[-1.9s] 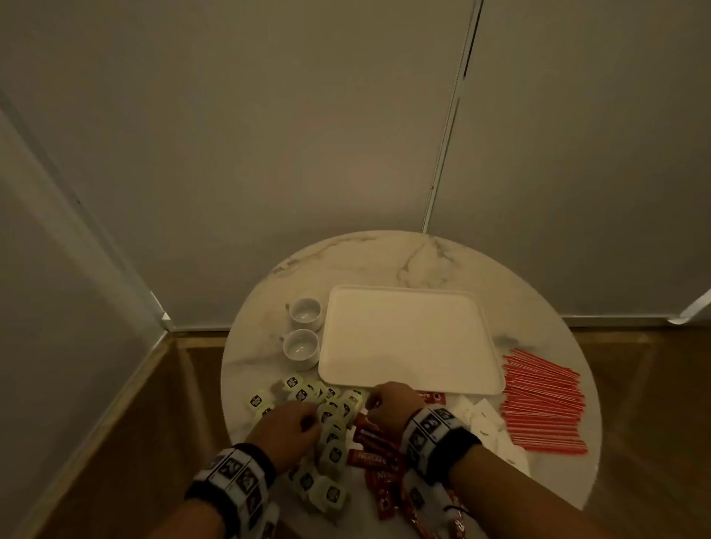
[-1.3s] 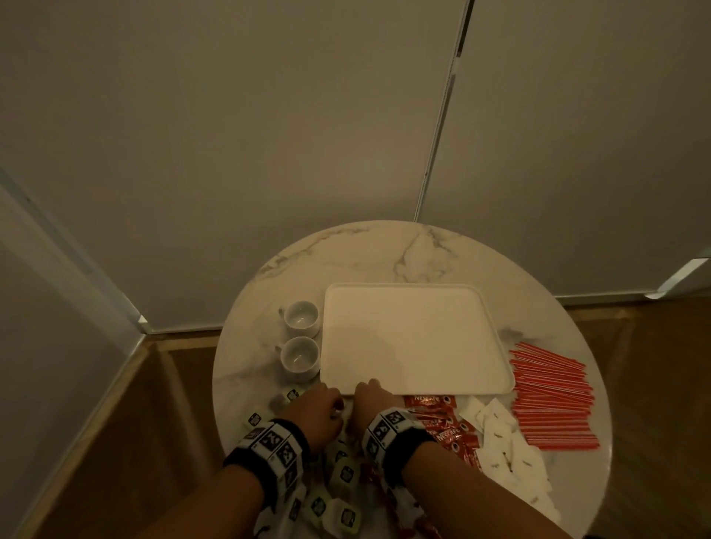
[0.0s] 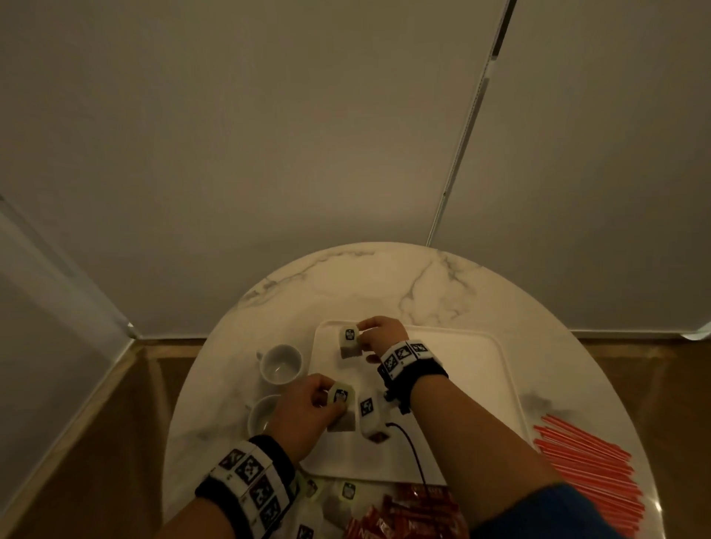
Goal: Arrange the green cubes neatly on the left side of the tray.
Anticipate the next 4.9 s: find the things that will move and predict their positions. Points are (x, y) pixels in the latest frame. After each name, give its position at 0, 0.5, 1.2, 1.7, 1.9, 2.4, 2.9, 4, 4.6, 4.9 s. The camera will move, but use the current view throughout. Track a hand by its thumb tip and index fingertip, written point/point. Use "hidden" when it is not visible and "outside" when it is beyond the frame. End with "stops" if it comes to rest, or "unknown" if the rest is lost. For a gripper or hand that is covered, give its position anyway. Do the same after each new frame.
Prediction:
pale green tagged cube: (350, 340) (335, 326) stops
pale green tagged cube: (341, 405) (335, 404) (329, 402) (325, 353) (342, 347) (352, 331) (349, 331) (351, 325) stops
left hand: (344, 400)/(341, 393) (337, 404)/(331, 388) (329, 402)/(325, 389) (321, 352)/(320, 336) (323, 350)/(321, 328) (331, 381)/(339, 371) (334, 392)/(342, 382) (306, 505)/(311, 498) (296, 510)/(298, 506) (300, 480)/(282, 482)
right hand: (361, 342)/(356, 333) (347, 325)/(342, 324) (331, 337)/(340, 319) (323, 352)/(326, 354) (346, 353)/(347, 347) (356, 335)/(361, 327) (356, 334)/(363, 325) (337, 487)/(335, 476) (324, 531)/(328, 534) (324, 499)/(331, 500)

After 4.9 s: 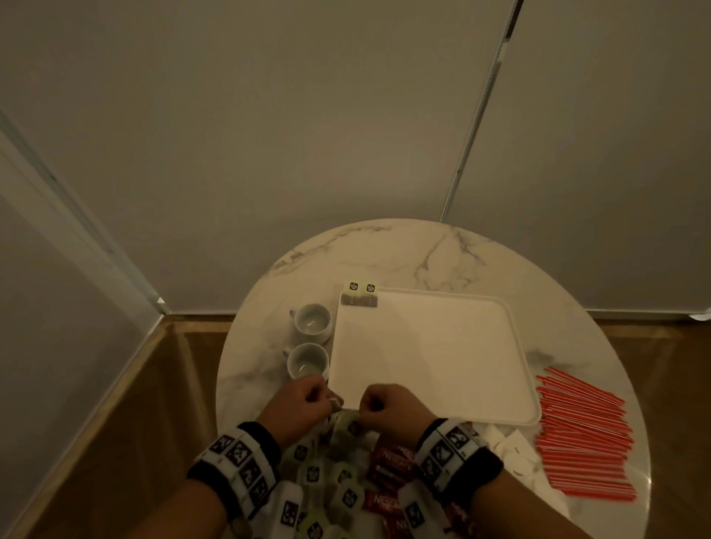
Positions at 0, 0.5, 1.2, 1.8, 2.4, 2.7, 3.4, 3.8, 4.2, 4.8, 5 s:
pale green tagged cube: hidden (366, 352) (355, 303) stops
pale green tagged cube: hidden (346, 361) (336, 357) (338, 367) (336, 343) (349, 331) (367, 304) stops
left hand: (336, 403)/(322, 403) (367, 360)/(365, 350) (348, 361)/(344, 338) (348, 373)/(344, 357) (346, 351)/(331, 320) (356, 338)/(336, 297) (366, 373)/(361, 353) (366, 371)/(363, 355) (361, 386)/(361, 375) (312, 487)/(316, 458) (315, 492)/(323, 458)
right hand: (356, 419)/(363, 418) (370, 345)/(370, 336) (362, 309)/(367, 300) (361, 299)/(360, 296) (358, 292)/(366, 294) (354, 331)/(358, 328) (371, 304)/(375, 304) (374, 304)/(377, 304) (375, 301)/(384, 302) (339, 511)/(343, 450) (341, 504)/(352, 450)

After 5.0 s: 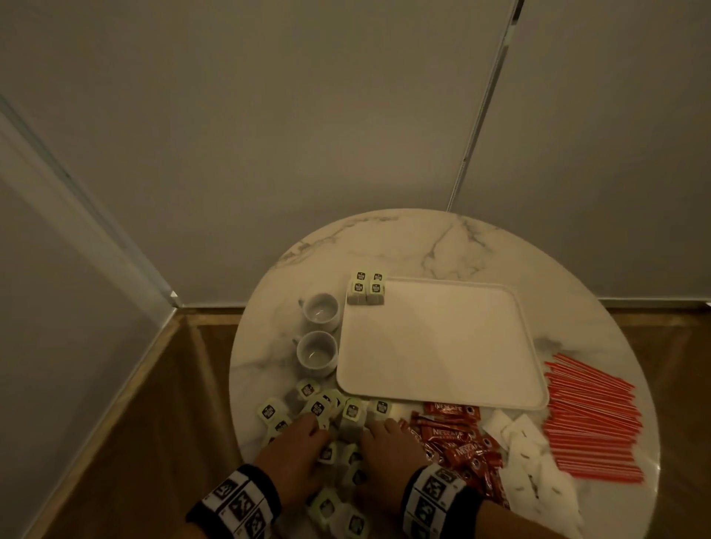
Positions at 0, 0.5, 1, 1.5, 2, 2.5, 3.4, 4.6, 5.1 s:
pale green tagged cube: hidden hidden (373, 350) (366, 305) (355, 302) stops
pale green tagged cube: hidden hidden (359, 353) (345, 349) (334, 359) (338, 344) (376, 300) stops
pale green tagged cube: hidden hidden (342, 360) (325, 353) (314, 365) (318, 348) (348, 344) (360, 346) (360, 346)
left hand: (326, 472)/(333, 440) (331, 430)/(322, 430) (369, 364)/(371, 355) (348, 352)/(355, 348) (343, 364)/(344, 357) (338, 348)/(343, 337) (358, 343)/(365, 344) (371, 350)/(367, 343) (366, 352)/(365, 340)
right hand: (351, 483)/(362, 433) (359, 438)/(359, 434) (372, 351)/(376, 332) (373, 309)/(376, 306) (361, 299)/(365, 301) (363, 303)/(369, 304) (383, 302)/(380, 299) (393, 287)/(389, 280) (392, 287)/(387, 276)

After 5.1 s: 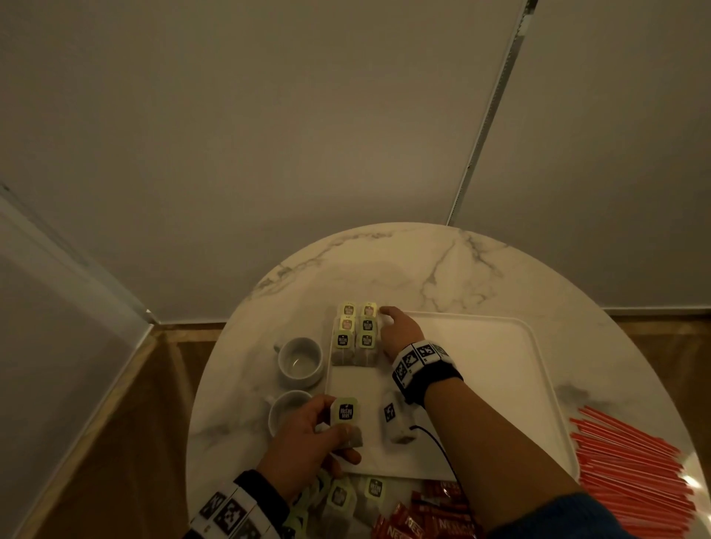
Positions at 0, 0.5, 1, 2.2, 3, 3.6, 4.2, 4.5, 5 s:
pale green tagged cube: (347, 418) (344, 395) (343, 366) stops
pale green tagged cube: hidden hidden hidden hidden hidden (357, 432) (369, 389) (367, 363) (364, 361)
pale green tagged cube: hidden hidden hidden hidden hidden (335, 472) (339, 419) (325, 420) (330, 432)
left hand: (353, 429)/(353, 410) (346, 404)/(342, 391) (314, 425)/(314, 409) (300, 442)/(301, 450) (322, 495)/(317, 471) (354, 463)/(354, 458) (347, 414)/(356, 410) (334, 418)/(342, 419) (337, 438)/(340, 420)
right hand: (386, 325)/(380, 309) (347, 396)/(349, 398) (347, 368)/(346, 369) (353, 363)/(357, 358) (355, 493)/(356, 492) (354, 476)/(353, 461) (379, 409)/(383, 412) (370, 378)/(382, 371) (371, 370)/(378, 361)

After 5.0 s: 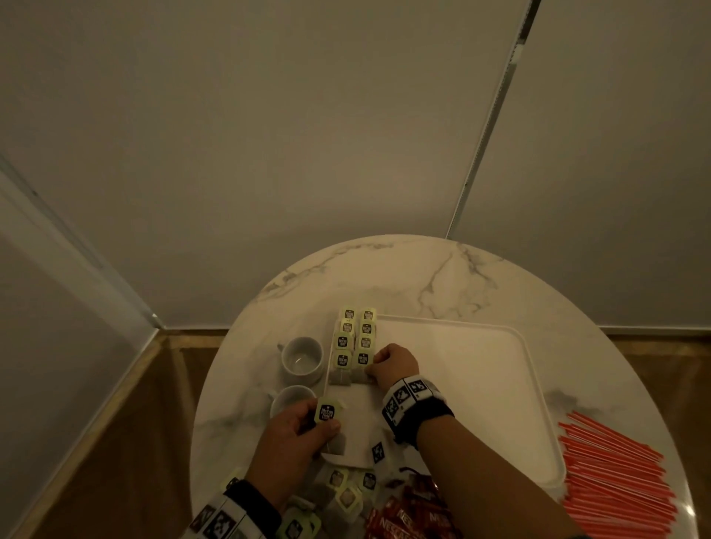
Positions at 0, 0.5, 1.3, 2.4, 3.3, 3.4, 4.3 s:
pale green tagged cube: (329, 418) (332, 417) (345, 380) (336, 383) stops
pale green tagged cube: hidden hidden hidden hidden (334, 486) (336, 489) (315, 480)
left hand: (335, 427)/(338, 410) (337, 426)/(340, 409) (335, 416)/(323, 373) (331, 433)/(342, 418) (321, 479)/(335, 473) (322, 484)/(337, 475) (319, 495)/(324, 481)
right hand: (369, 370)/(376, 362) (374, 366)/(380, 361) (357, 390)/(363, 384) (353, 381)/(349, 380) (329, 518)/(363, 480) (328, 520)/(359, 484) (356, 481)/(353, 489)

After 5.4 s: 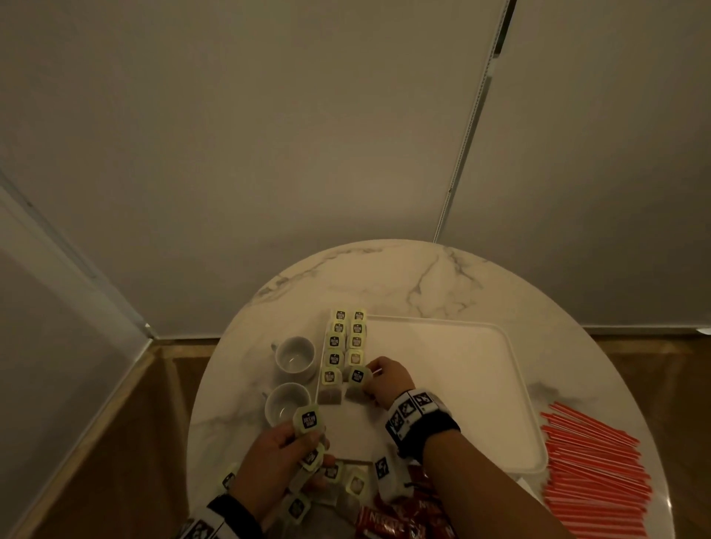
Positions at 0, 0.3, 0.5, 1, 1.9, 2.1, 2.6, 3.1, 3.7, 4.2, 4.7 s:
pale green tagged cube: (309, 422) (310, 423) (313, 424) (314, 419) (357, 385) (337, 401) (329, 397) stops
pale green tagged cube: (311, 459) (311, 460) (313, 459) (313, 455) (318, 438) (306, 454) (295, 445) (308, 435) (331, 396) (360, 398) (351, 399)
left hand: (317, 436)/(325, 435) (318, 442)/(325, 433) (319, 443)/(327, 432) (317, 450)/(329, 433) (318, 429)/(320, 410) (301, 434)/(312, 427) (281, 438)/(298, 426) (294, 438)/(306, 417) (318, 412)/(320, 390) (338, 443)/(344, 430) (351, 440)/(351, 421)
right hand: (365, 381)/(364, 374) (367, 378)/(368, 369) (365, 383)/(374, 369) (357, 388)/(368, 378) (359, 389)/(363, 395) (340, 410)/(342, 411) (336, 397)/(339, 400) (338, 396)/(342, 397) (342, 390)/(338, 398) (366, 401)/(367, 405) (354, 403)/(360, 406)

